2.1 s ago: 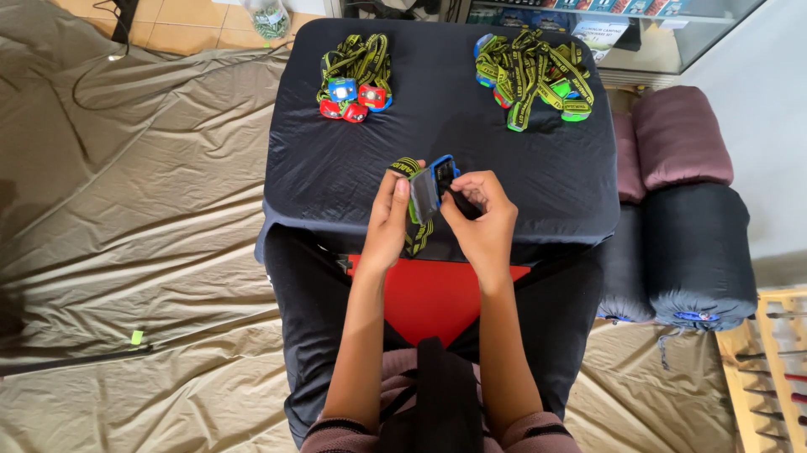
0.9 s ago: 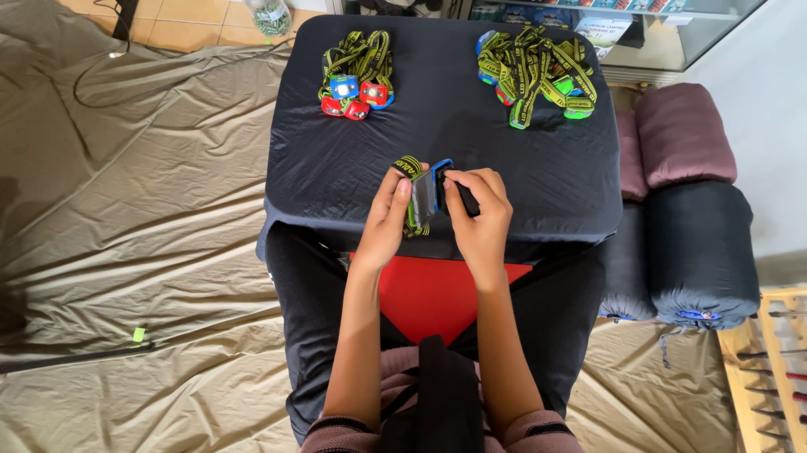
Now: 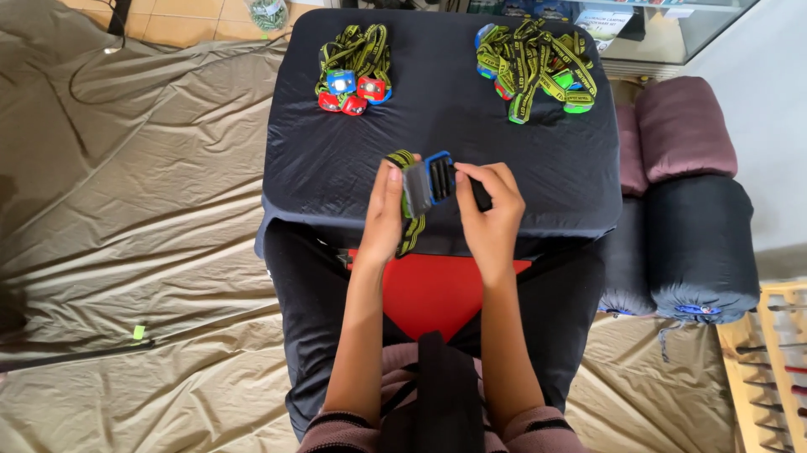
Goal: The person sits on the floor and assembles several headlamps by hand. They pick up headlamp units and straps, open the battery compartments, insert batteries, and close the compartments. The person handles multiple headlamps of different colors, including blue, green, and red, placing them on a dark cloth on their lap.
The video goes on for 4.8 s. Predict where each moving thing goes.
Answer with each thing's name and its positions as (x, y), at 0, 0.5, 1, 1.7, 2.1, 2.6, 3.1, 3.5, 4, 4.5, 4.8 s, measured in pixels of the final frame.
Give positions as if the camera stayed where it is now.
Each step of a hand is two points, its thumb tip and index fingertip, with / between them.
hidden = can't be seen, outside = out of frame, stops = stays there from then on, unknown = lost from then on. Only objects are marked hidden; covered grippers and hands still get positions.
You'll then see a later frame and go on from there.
blue headlamp with strap: (429, 180) (433, 178) (422, 174) (436, 192) (431, 171) (417, 151) (407, 153) (429, 164) (432, 169) (429, 175) (415, 173)
small black wiping cloth: (479, 195) (479, 192) (484, 191) (470, 191) (514, 180) (448, 193) (441, 192) (474, 197) (469, 189) (463, 197) (457, 199)
left hand: (393, 168)/(411, 154) (400, 173)/(416, 157) (385, 169)/(400, 152) (420, 179)/(433, 163) (397, 174)/(410, 152) (409, 178)/(394, 148) (397, 177)/(385, 155) (394, 175)/(402, 151) (407, 177)/(401, 153) (410, 174)/(404, 162) (386, 169)/(399, 170)
right hand: (463, 171)/(454, 167) (461, 171)/(456, 165) (466, 180)/(461, 176) (467, 170)/(460, 164) (539, 166)/(532, 160) (435, 184)/(424, 174) (428, 185)/(418, 178) (493, 167)/(467, 163) (451, 180)/(452, 154) (426, 188)/(441, 158) (424, 198)/(435, 167)

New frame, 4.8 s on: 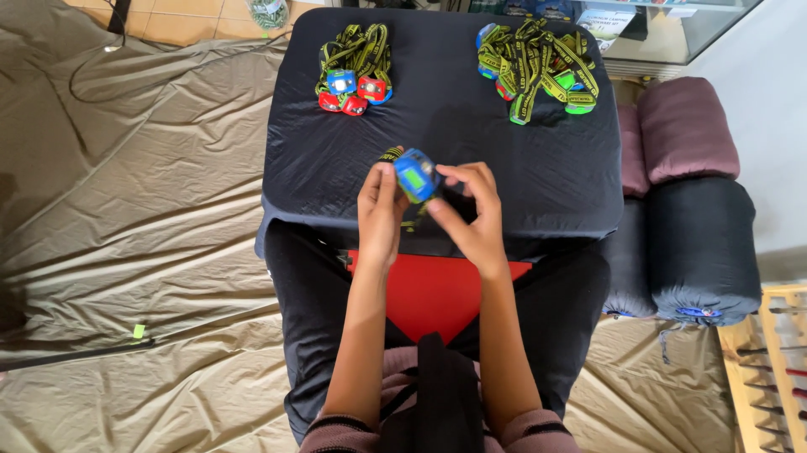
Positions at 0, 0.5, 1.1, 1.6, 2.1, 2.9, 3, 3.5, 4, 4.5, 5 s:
blue headlamp with strap: (416, 175) (407, 200) (395, 208) (357, 192) (396, 167) (389, 96) (398, 101) (396, 109) (367, 91) (350, 79) (347, 103)
small black wiping cloth: (459, 201) (447, 244) (410, 274) (458, 198) (457, 63) outside outside (384, 26) (383, 22) (387, 27) (417, 65)
left hand: (387, 170)/(400, 171) (410, 177)/(413, 165) (407, 176)/(401, 145) (365, 169)/(355, 167) (405, 150)/(386, 153) (390, 74)/(371, 85) (400, 83)/(380, 94) (403, 86)/(388, 97) (363, 63)/(351, 77) (346, 54)/(334, 67) (345, 88)/(330, 102)
right hand: (425, 200)/(436, 169) (422, 210)/(428, 193) (408, 224)/(403, 234) (460, 173)/(459, 176) (446, 65)/(449, 59) outside outside (384, 26)/(382, 21) (386, 19)/outside (382, 23)/(381, 22) (410, 61)/(410, 58)

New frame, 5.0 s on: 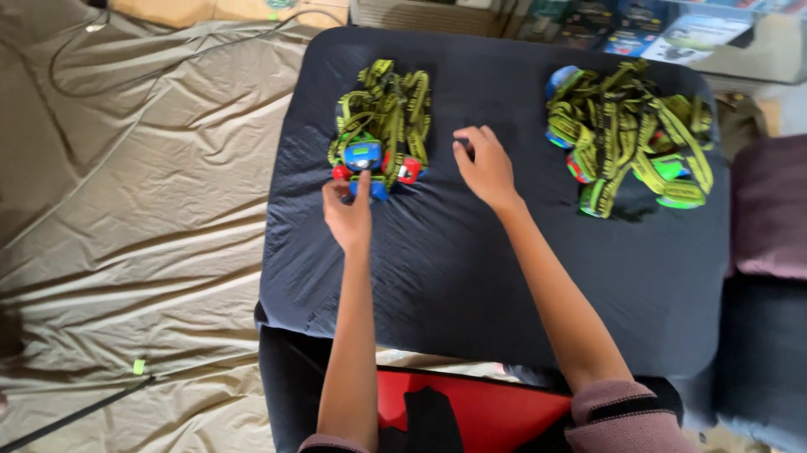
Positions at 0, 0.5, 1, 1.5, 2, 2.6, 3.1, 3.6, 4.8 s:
blue headlamp with strap: (368, 189) (364, 200) (370, 209) stops
green headlamp with strap: (595, 201) (595, 201) (610, 200) (608, 264) (543, 322) (548, 344) (576, 347) (543, 408) (526, 396)
small black wiping cloth: (465, 150) (586, 200) (612, 219) (634, 287) (566, 350) (560, 389) (576, 414) outside outside
left hand: (367, 175)/(347, 188) (372, 192)/(349, 198) (488, 228)/(489, 206) (562, 264)/(565, 253) (545, 289)/(543, 284) (416, 272)/(420, 261) (430, 317)/(413, 289) (529, 427)/(533, 405) (518, 441)/(511, 390)
right hand: (456, 144)/(456, 138) (580, 192)/(580, 189) (590, 207)/(631, 205) (613, 275)/(625, 267) (568, 322)/(554, 314) (581, 354)/(561, 352) (619, 378)/(595, 366) (573, 440)/(555, 408) outside

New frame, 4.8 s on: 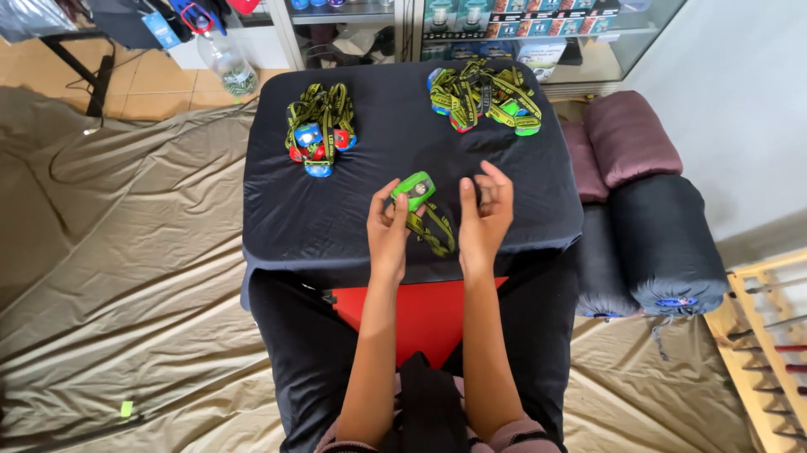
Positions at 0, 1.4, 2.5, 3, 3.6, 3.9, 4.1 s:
green headlamp with strap: (414, 191) (391, 188) (380, 201) (389, 185) (399, 213) stops
small black wiping cloth: (469, 196) (411, 209) (394, 212) (402, 209) (412, 212) (418, 211) (421, 208)
left hand: (403, 194)/(400, 181) (389, 200)/(384, 189) (384, 208)/(384, 188) (391, 205)/(384, 177) (405, 227)/(401, 204) (406, 228)/(393, 205) (407, 228)/(396, 209)
right hand: (467, 181)/(485, 165) (395, 210)/(393, 202) (391, 213)/(382, 197) (396, 213)/(394, 194) (418, 200)/(408, 188) (400, 208)/(405, 194) (413, 202)/(409, 199)

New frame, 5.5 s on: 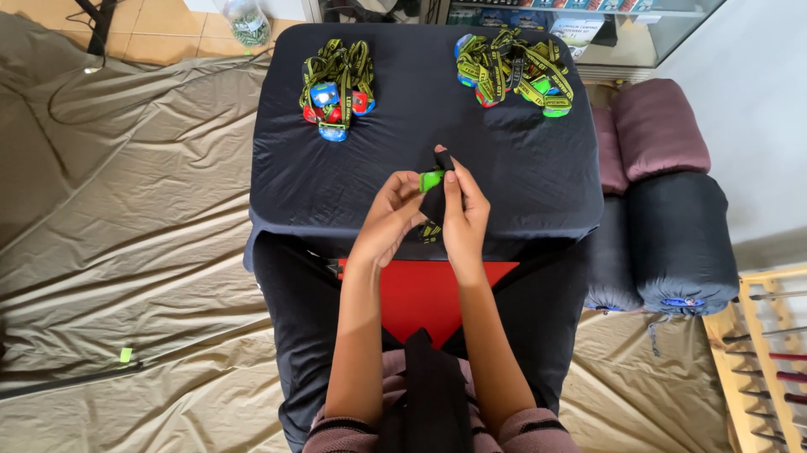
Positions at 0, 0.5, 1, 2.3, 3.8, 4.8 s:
green headlamp with strap: (430, 181) (413, 169) (395, 163) (405, 179) (426, 177) (409, 173)
small black wiping cloth: (436, 199) (430, 192) (415, 171) (416, 191) (446, 201) (436, 216)
left hand: (424, 196)/(423, 181) (405, 179)/(394, 174) (395, 169)/(390, 165) (419, 184)/(413, 155) (402, 177)/(401, 155) (385, 166)/(387, 151)
right hand: (452, 170)/(442, 150) (441, 171)/(431, 152) (413, 184)/(409, 161) (419, 183)/(414, 163) (433, 185)/(433, 155) (446, 217)/(442, 170)

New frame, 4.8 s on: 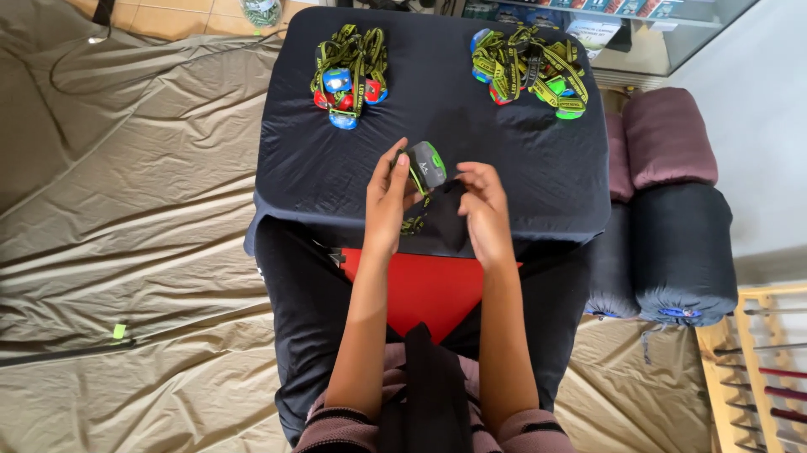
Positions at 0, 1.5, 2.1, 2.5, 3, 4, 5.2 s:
green headlamp with strap: (426, 166) (434, 173) (429, 179) (433, 173) (442, 170) (433, 186) (439, 175)
small black wiping cloth: (449, 211) (447, 181) (446, 180) (452, 184) (455, 182) (441, 179) (450, 182)
left hand: (403, 158)/(405, 142) (421, 163)/(421, 153) (430, 175)/(429, 157) (428, 171)/(426, 152) (437, 180)/(433, 155) (425, 176)/(425, 164) (426, 176)/(431, 154)
right hand: (458, 213)/(458, 166) (449, 199)/(433, 191) (440, 186)/(437, 164) (441, 195)/(487, 152) (449, 181)/(460, 159) (445, 183)/(438, 161) (451, 192)/(454, 171)

